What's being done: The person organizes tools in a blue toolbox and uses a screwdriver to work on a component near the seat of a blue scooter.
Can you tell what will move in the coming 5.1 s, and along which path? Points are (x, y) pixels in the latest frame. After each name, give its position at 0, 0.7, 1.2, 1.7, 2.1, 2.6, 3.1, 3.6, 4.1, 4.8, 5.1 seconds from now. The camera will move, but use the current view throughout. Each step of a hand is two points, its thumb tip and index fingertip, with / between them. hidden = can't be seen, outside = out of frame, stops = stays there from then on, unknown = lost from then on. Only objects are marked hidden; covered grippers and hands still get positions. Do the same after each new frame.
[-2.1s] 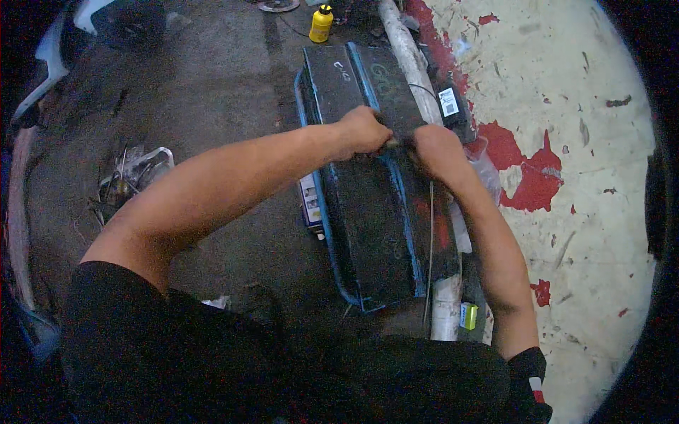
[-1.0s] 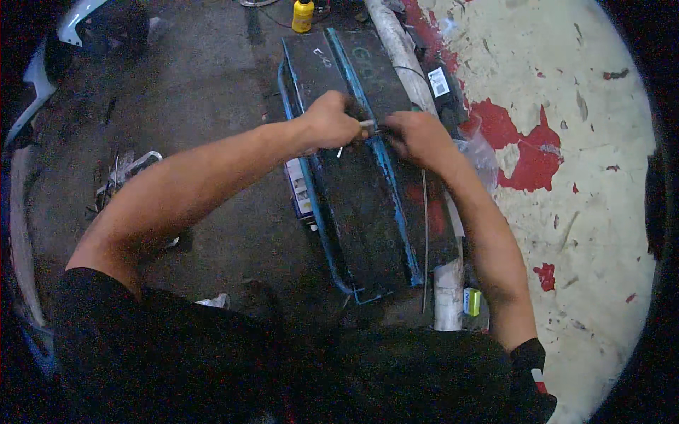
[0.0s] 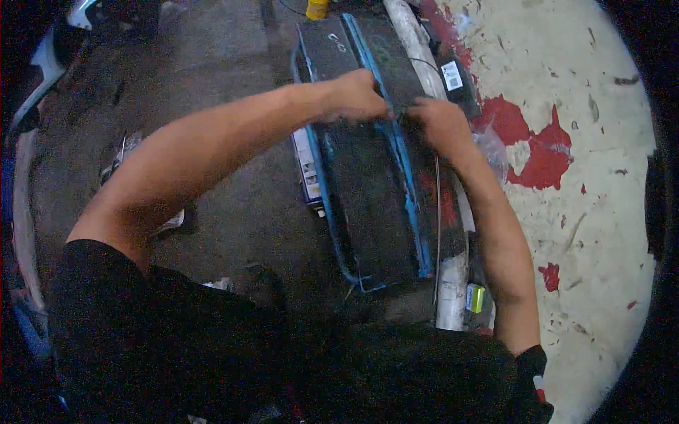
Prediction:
long green-handled screwdriver: (438, 191) (438, 191) (438, 191) (438, 191) (438, 191) (438, 191) (431, 176) (561, 341) hidden hidden hidden
small brass padlock: hidden (359, 109) (366, 117) (366, 122) (359, 125) (370, 130) (381, 141) hidden hidden hidden hidden
bunch of keys: hidden hidden hidden (347, 121) (347, 131) (330, 138) (265, 45) hidden hidden hidden hidden
left hand: (386, 114)/(377, 111) (365, 114)/(360, 102) (366, 120)/(350, 114) (357, 125)/(354, 108) (363, 123)/(351, 118) (347, 141)/(340, 140) (270, 20)/(266, 29) (123, 348)/(156, 362) unknown
right hand: (418, 121)/(412, 114) (401, 130)/(407, 124) (396, 125)/(398, 116) (392, 133)/(393, 119) (374, 134)/(373, 119) (380, 141)/(377, 124) (426, 173)/(434, 169) (531, 307)/(531, 318) (606, 61)/(617, 116) unknown

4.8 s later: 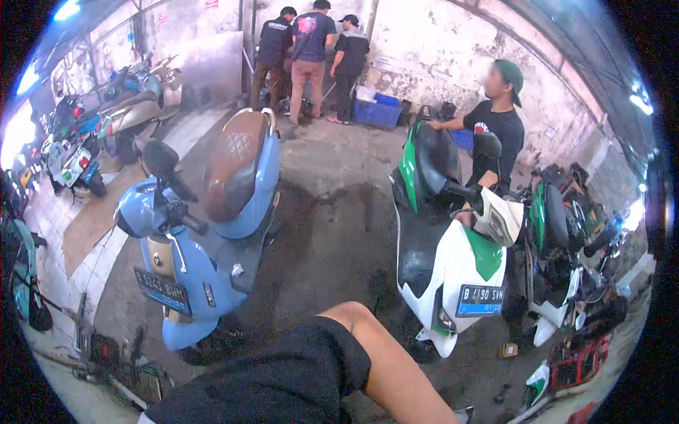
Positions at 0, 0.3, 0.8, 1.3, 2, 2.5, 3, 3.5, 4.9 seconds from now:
long green-handled screwdriver: hidden hidden hidden (395, 220) (299, 138) (301, 117) (300, 123) (294, 126) (253, 158)
left hand: outside (482, 406)/(493, 405) (416, 214)/(428, 218) (356, 119)/(361, 115) (294, 152)/(301, 148) (294, 161)/(295, 164) (274, 168)/(274, 172) (263, 166)/(262, 170) (246, 203)/(247, 203)
right hand: (381, 356)/(379, 362) (388, 318)/(386, 324) (376, 253)/(378, 261) (376, 211)/(380, 217) (304, 141)/(302, 144) (307, 127)/(305, 126) (301, 125)/(303, 127) (311, 116)/(312, 119) (265, 142)/(258, 147)

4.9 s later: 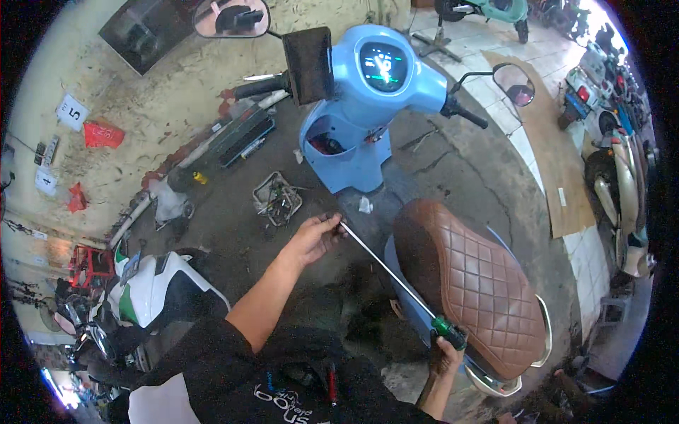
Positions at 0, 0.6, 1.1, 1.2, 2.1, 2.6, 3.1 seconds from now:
long green-handled screwdriver: (405, 286) (363, 251) (376, 180) (374, 176) (371, 170) stops
left hand: (334, 217)/(341, 222) (326, 187)/(329, 188) (351, 157)/(359, 162) (353, 154)/(359, 156) (358, 148)/(366, 152) (358, 141)/(367, 149) (358, 140)/(366, 148)
right hand: (440, 340)/(453, 326) (398, 305)/(399, 294) (389, 228)/(399, 219) (388, 222)/(397, 213) (392, 209)/(393, 210) (404, 215)/(401, 216) (406, 212)/(399, 212)

